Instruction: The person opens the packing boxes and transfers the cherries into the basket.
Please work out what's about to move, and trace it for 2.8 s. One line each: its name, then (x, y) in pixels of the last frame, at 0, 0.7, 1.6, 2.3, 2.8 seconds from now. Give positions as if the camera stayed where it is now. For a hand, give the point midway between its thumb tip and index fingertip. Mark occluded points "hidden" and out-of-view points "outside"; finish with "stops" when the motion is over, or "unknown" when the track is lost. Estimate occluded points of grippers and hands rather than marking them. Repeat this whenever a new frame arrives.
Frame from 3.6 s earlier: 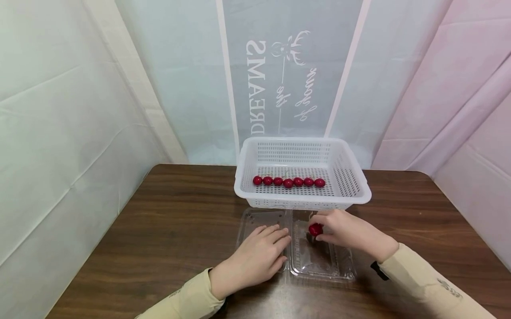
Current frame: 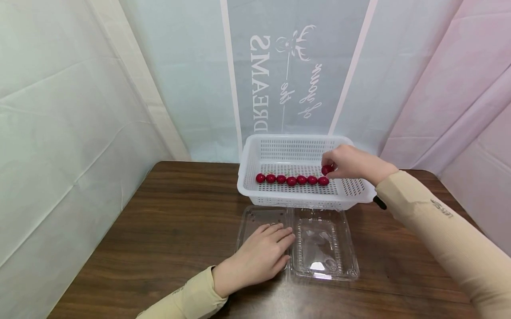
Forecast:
red cherry: (327, 169) (323, 167) (325, 167) (330, 175) (333, 178)

